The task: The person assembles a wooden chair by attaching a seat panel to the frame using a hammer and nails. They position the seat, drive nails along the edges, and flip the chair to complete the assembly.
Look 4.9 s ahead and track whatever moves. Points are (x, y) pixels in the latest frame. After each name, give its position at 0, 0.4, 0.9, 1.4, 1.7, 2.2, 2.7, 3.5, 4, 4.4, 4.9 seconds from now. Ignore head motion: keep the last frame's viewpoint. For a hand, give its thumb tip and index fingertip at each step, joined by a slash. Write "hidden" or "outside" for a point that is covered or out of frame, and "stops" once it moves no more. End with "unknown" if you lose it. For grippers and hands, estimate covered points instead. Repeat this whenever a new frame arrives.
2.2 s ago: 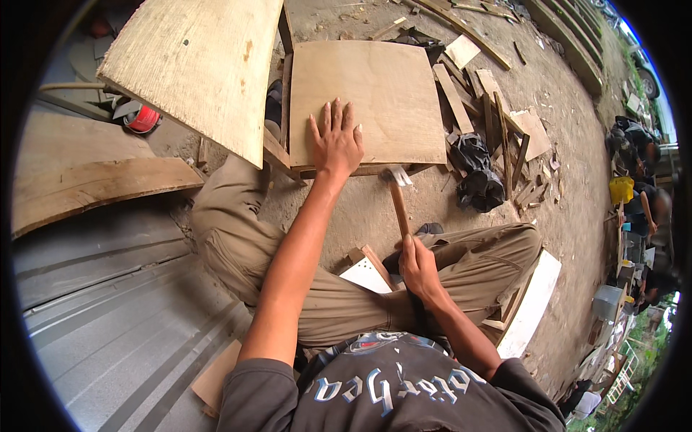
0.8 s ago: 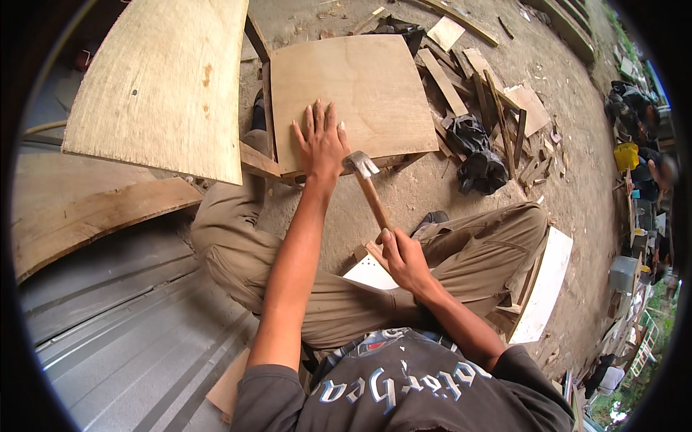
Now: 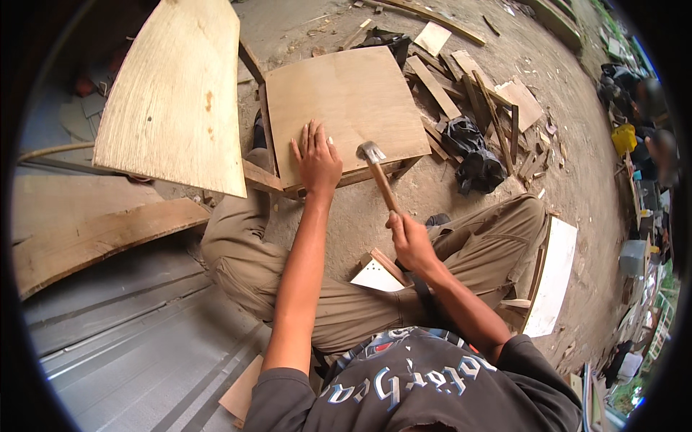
wooden chair with plywood seat and backrest: (330, 108) (334, 112) (323, 114) (334, 111) (349, 106) (341, 127) (346, 132) stops
claw hammer with wooden handle: (385, 189) (454, 140) (429, 183) stops
left hand: (331, 141)/(321, 125) (322, 163)/(331, 168) (297, 175)/(311, 164) (285, 161)/(299, 152) (266, 122)/(281, 128) (267, 113)/(270, 130) (292, 118)/(270, 115) (321, 129)/(298, 111) (321, 126)/(298, 109) (427, 137)/(412, 111) (427, 140)/(414, 124)
right hand: (391, 215)/(390, 227) (448, 154)/(453, 163) (422, 105)/(421, 125) (403, 112)/(405, 132) (393, 149)/(384, 166) (426, 100)/(433, 119) (404, 110)/(418, 100) (346, 129)/(356, 100) (355, 129)/(357, 114) (475, 169)/(473, 171) (473, 178)/(475, 174)

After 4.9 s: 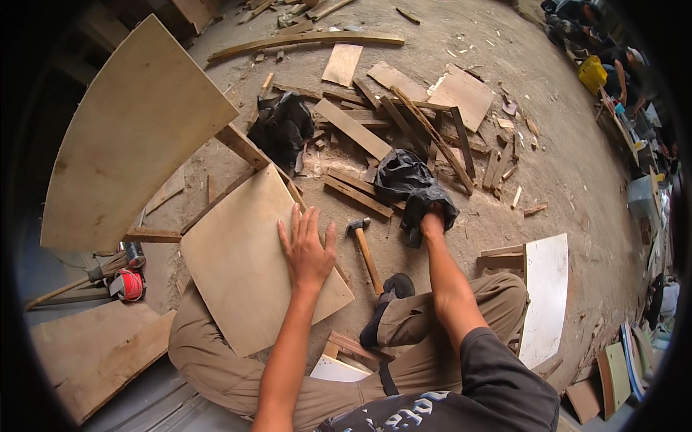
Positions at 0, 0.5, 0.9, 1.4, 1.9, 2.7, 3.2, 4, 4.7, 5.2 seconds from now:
small metal nail: hidden hidden hidden (382, 208) (304, 291) (308, 203) (325, 222) (312, 226) (307, 219) (309, 218)
left hand: (334, 225)/(318, 208) (333, 223)/(318, 208) (295, 231)/(296, 217) (307, 264)/(303, 244) (256, 293)/(256, 281) (297, 227)/(296, 217) (299, 239)/(294, 222) (304, 242)/(300, 223) (307, 226)/(304, 217) (311, 221)/(307, 215)
right hand: (433, 209)/(435, 202) (434, 210)/(433, 213) (441, 205)/(440, 209) (388, 213)/(389, 207) (312, 296)/(303, 291) (313, 211)/(312, 202) (328, 224)/(328, 222) (318, 234)/(319, 225) (316, 226)/(310, 217) (372, 249)/(384, 240)

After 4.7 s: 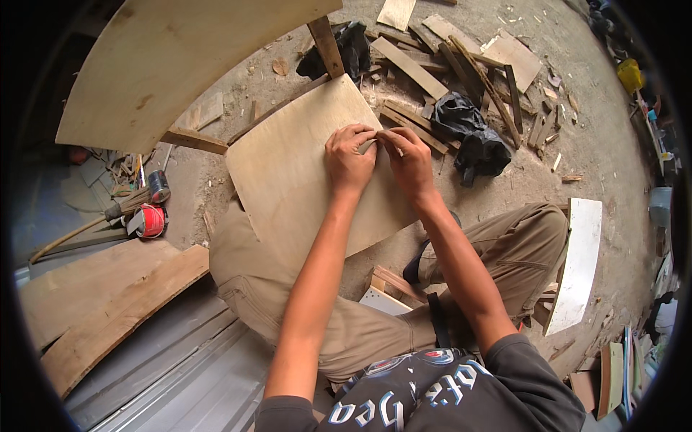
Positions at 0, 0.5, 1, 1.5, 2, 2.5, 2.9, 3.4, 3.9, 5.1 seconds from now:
claw hammer with wooden handle: (421, 194) (418, 182) (417, 184) (444, 134) (426, 164) (421, 147) (414, 155) (405, 163) (420, 153) (419, 143)
left hand: (375, 143)/(373, 133) (379, 138)/(376, 133) (374, 139)/(370, 135) (380, 136)/(377, 132) (382, 135)/(378, 130) (381, 135)/(377, 130) (380, 134)/(377, 130) (383, 135)/(378, 131) (382, 134)/(378, 129) (356, 136)/(359, 113)
right hand: (386, 143)/(381, 132) (421, 187)/(432, 181) (416, 203)/(425, 201) (427, 170)/(427, 185) (423, 195)/(419, 216) (421, 186)/(420, 208) (419, 188)/(418, 211) (411, 192)/(412, 213) (419, 188)/(421, 209) (420, 198)/(410, 205)

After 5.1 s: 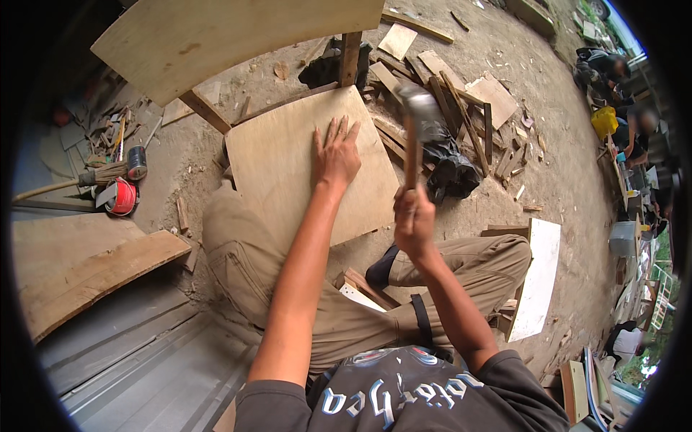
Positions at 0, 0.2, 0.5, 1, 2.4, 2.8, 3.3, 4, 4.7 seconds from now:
claw hammer with wooden handle: (413, 149) (403, 192) (447, 151) (416, 176) (438, 176) (399, 194) (404, 199) hidden hidden
left hand: (350, 141)/(356, 121) (351, 141)/(356, 122) (349, 142)/(355, 122) (351, 141)/(355, 120) (302, 118)/(283, 102) (301, 117)/(282, 101) (297, 119)/(281, 104) (274, 129)/(262, 118) (274, 121)/(259, 107)
right hand: (411, 192)/(398, 201) (405, 211)/(395, 232) (431, 197)/(407, 204) (420, 206)/(403, 223) (432, 193)/(423, 210) (402, 207)/(406, 223) (403, 208)/(412, 213) (303, 121)/(307, 99) (299, 114)/(305, 92)

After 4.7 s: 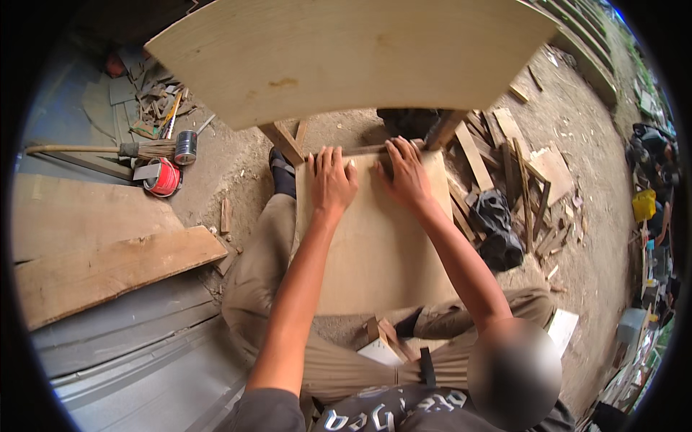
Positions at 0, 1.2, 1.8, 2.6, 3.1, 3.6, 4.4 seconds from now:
small metal nail: hidden hidden hidden hidden (413, 274) (398, 289) (401, 269)
left hand: (352, 165)/(338, 144) (444, 239)/(436, 209) (441, 244)/(436, 216) (435, 249)/(436, 223) (397, 303)/(402, 271) (377, 283)/(381, 274) (371, 286)/(383, 270)
right hand: (380, 167)/(391, 144) (486, 254)/(485, 258) (489, 257)/(487, 254) (513, 242)/(515, 243) (417, 276)/(420, 269) (402, 291)/(403, 286) (404, 273)/(406, 267)

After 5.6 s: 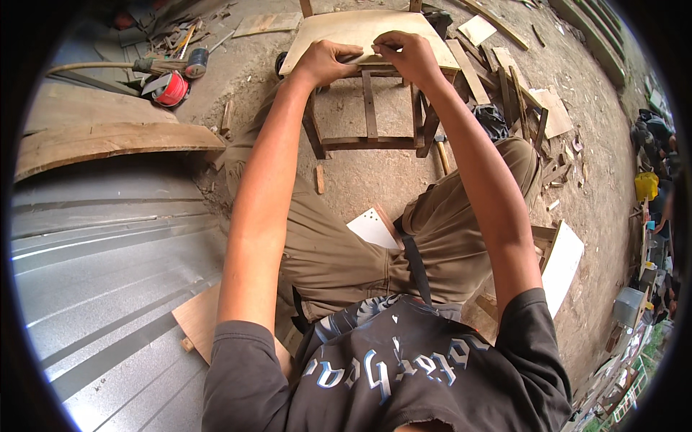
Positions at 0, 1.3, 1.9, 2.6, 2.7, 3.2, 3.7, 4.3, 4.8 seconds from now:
wooden chair with plywood seat and backrest: (365, 35) (372, 84) stops
claw hammer with wooden handle: (443, 158) (443, 158) (443, 158) (446, 167) (446, 166) (486, 88) (414, 173) (418, 174) (410, 176)
small metal nail: (374, 46) (375, 132) (376, 139) (376, 149) (376, 150) (378, 148) stops
left hand: (356, 69)/(360, 52) (376, 138)/(375, 130) (372, 143)/(374, 136) (375, 150)/(374, 147) (375, 151)/(374, 147) (376, 150)/(375, 144) stops
right hand: (377, 48)/(376, 43) (384, 139)/(381, 131) (387, 148)/(382, 137) (439, 184)/(449, 181) (440, 179)/(448, 179) (476, 114)/(474, 124) (417, 205)/(420, 200) (421, 207)/(423, 200) (418, 210)/(421, 203)

